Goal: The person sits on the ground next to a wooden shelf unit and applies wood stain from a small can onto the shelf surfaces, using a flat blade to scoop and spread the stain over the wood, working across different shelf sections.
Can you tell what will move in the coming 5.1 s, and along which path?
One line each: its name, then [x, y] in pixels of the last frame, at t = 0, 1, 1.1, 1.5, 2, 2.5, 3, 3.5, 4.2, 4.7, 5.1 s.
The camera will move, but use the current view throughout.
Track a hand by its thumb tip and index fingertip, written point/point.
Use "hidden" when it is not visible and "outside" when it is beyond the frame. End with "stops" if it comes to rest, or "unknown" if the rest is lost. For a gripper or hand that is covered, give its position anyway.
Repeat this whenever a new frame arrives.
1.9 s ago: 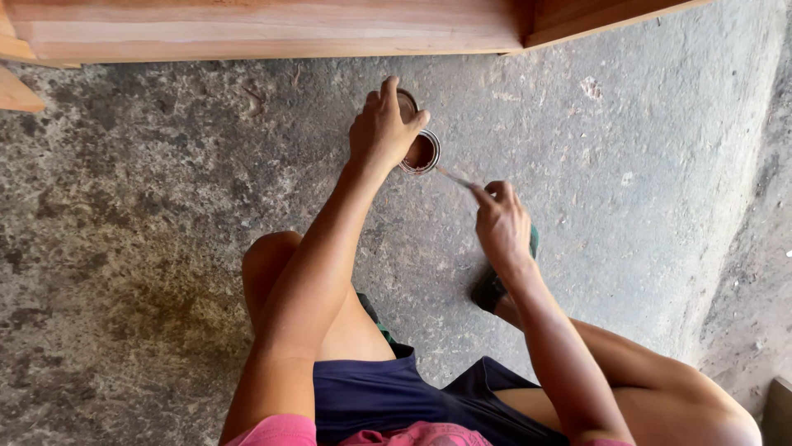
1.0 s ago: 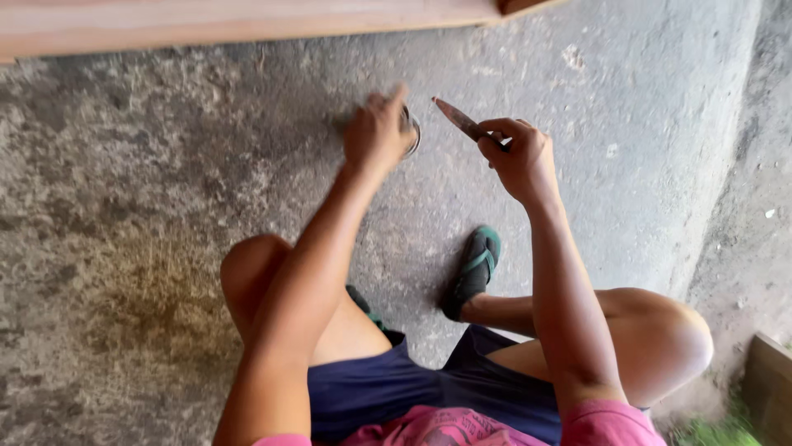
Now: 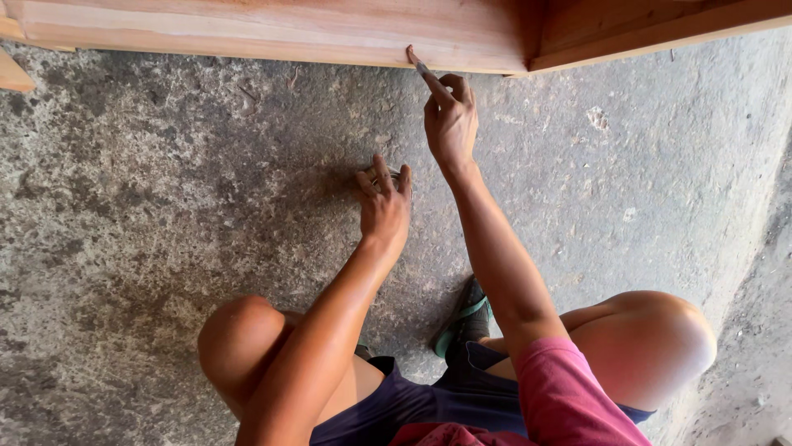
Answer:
small knife with dark handle: [428, 76] [423, 70] [430, 58] [445, 87] [429, 82] [428, 77] [384, 71] [405, 70] [446, 112] [454, 114] [475, 99]
right hand: [433, 78]/[417, 48] [430, 56]/[413, 36] [432, 51]/[411, 33] [452, 86]/[446, 59] [435, 79]/[424, 55] [425, 71]/[416, 38] [382, 62]/[368, 20] [397, 59]/[389, 24] [441, 92]/[454, 55] [454, 86]/[449, 94] [475, 89]/[483, 66]

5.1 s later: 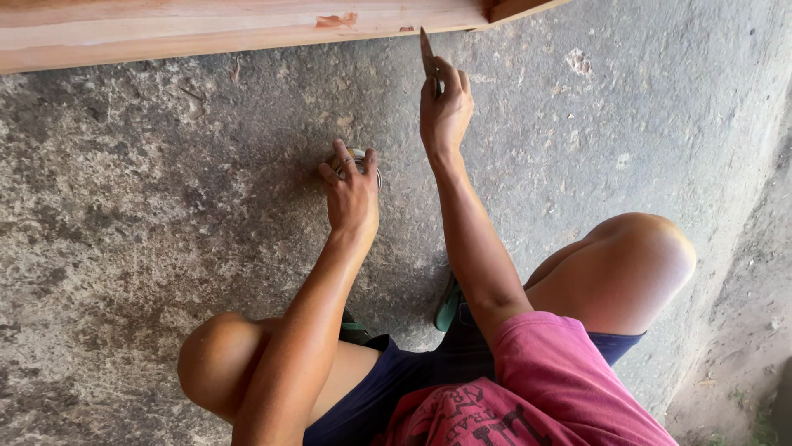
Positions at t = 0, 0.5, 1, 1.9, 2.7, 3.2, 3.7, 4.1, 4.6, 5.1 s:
small knife with dark handle: [431, 66] [409, 61] [478, 47] [482, 43] [469, 33] [470, 38] [466, 37] [461, 35] [329, 49] [325, 37]
right hand: [430, 55]/[434, 27] [413, 46]/[414, 20] [478, 42]/[480, 0] [480, 45]/outside [473, 29]/outside [466, 38]/outside [462, 40]/outside [456, 34]/outside [336, 46]/[308, 18] [321, 28]/outside

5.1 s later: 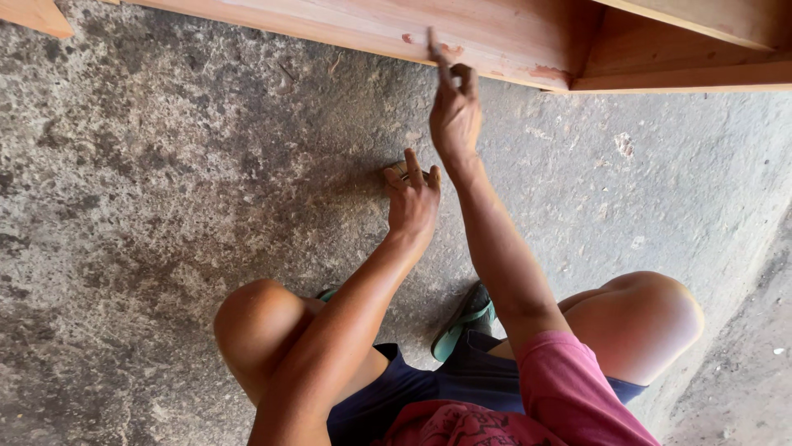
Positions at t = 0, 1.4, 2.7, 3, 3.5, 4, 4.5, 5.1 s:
small knife with dark handle: [439, 59] [436, 106] [401, 154] [379, 166] [416, 166] [393, 175] [373, 132] [219, 74]
small can of wood stain: [410, 181] [410, 181] [410, 181] [410, 181] [410, 181] [410, 181] [355, 152] [133, 216]
round metal can lid: [405, 175] [411, 171] [314, 121] [315, 112] [314, 111] [325, 103] [344, 148] [115, 219]
left hand: [418, 196]/[434, 160] [437, 188]/[445, 151] [312, 131]/[294, 95] [314, 113]/[293, 82] [322, 101]/[297, 75] [330, 95]/[310, 64] [362, 167]/[370, 132] [164, 230]/[110, 189]
right hand: [439, 51]/[418, 11] [443, 117]/[438, 90] [416, 163]/[406, 147] [390, 168]/[384, 163] [426, 178]/[419, 156] [409, 183]/[402, 160] [391, 155]/[389, 133] [227, 72]/[195, 48]

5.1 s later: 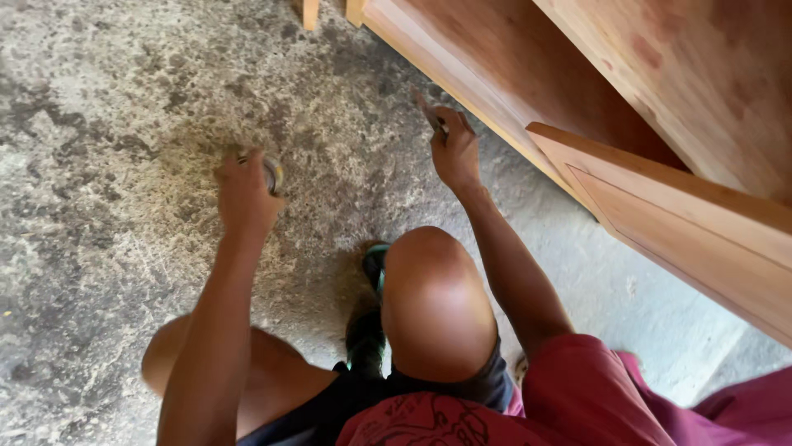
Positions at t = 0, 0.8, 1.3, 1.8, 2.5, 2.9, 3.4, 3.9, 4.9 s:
small knife with dark handle: [432, 118] [383, 29] [372, 31] [355, 41] [368, 32] [368, 33] [385, 22] [397, 70] [378, 51]
small can of wood stain: [264, 176] [263, 147] [261, 143] stops
round metal can lid: [254, 173] [255, 157] stops
left hand: [285, 200]/[265, 149] [282, 173]/[250, 125] [289, 166]/[254, 114] [288, 160]/[254, 119] [292, 160]/[257, 119] [288, 155]/[257, 115] [287, 158]/[255, 115] [290, 155]/[257, 115] [291, 161]/[260, 117]
right hand: [437, 119]/[430, 95] [379, 43]/outside [366, 38]/outside [340, 32]/outside [355, 26]/outside [359, 34]/outside [372, 25]/outside [394, 76]/[401, 43] [375, 54]/[381, 15]

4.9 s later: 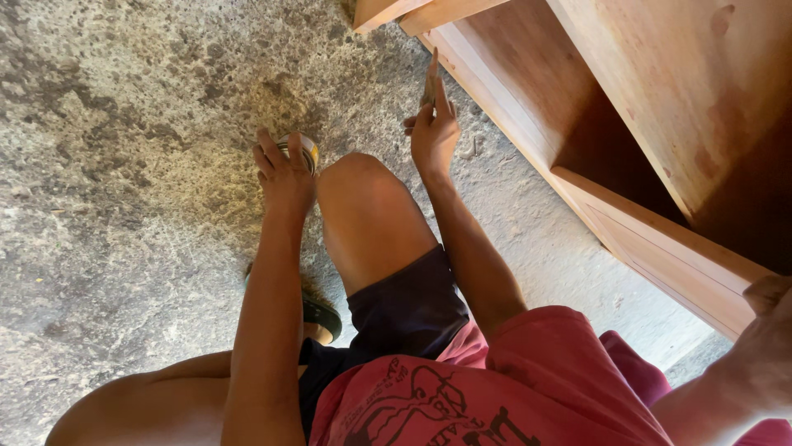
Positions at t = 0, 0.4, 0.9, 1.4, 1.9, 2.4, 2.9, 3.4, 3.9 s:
small knife with dark handle: [432, 81] [427, 63] [431, 65] [423, 66] [420, 65] [408, 87] [439, 61] [442, 90] [392, 168]
left hand: [324, 166]/[298, 120] [322, 163]/[298, 117] [324, 162]/[296, 119] [319, 162]/[297, 116] [322, 167]/[297, 118] [318, 164]/[298, 120] [320, 164]/[297, 117] [309, 159]/[298, 113] [321, 184]/[306, 133]
right hand: [429, 84]/[442, 42] [428, 64]/[437, 16] [420, 76]/[434, 23] [409, 58]/[424, 20] [404, 56]/[421, 13] [402, 86]/[405, 36] [441, 67]/[423, 29] [449, 103]/[435, 79] [413, 176]/[394, 157]

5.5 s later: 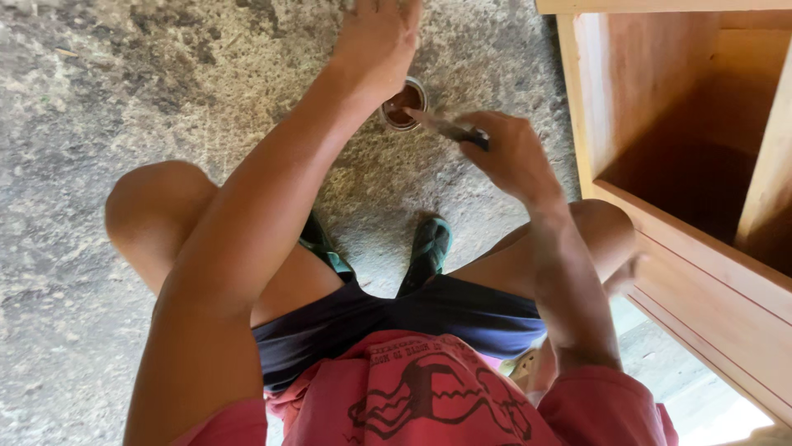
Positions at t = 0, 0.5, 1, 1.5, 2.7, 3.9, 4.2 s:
small knife with dark handle: [448, 129] [559, 46] [555, 29] [555, 29] [546, 58] [599, 148] [606, 163]
left hand: [397, 42]/outside [409, 123]/[440, 86] [403, 120]/[439, 85] [412, 116]/[445, 77] [415, 119]/[440, 83] [508, 104]/[524, 39] [530, 128]/[564, 66]
right hand: [463, 142]/[458, 121] [578, 63]/[572, 52] [563, 43]/[568, 31] [565, 53]/[571, 29] [560, 71]/[559, 68] [592, 173]/[603, 154] [598, 186]/[606, 170]

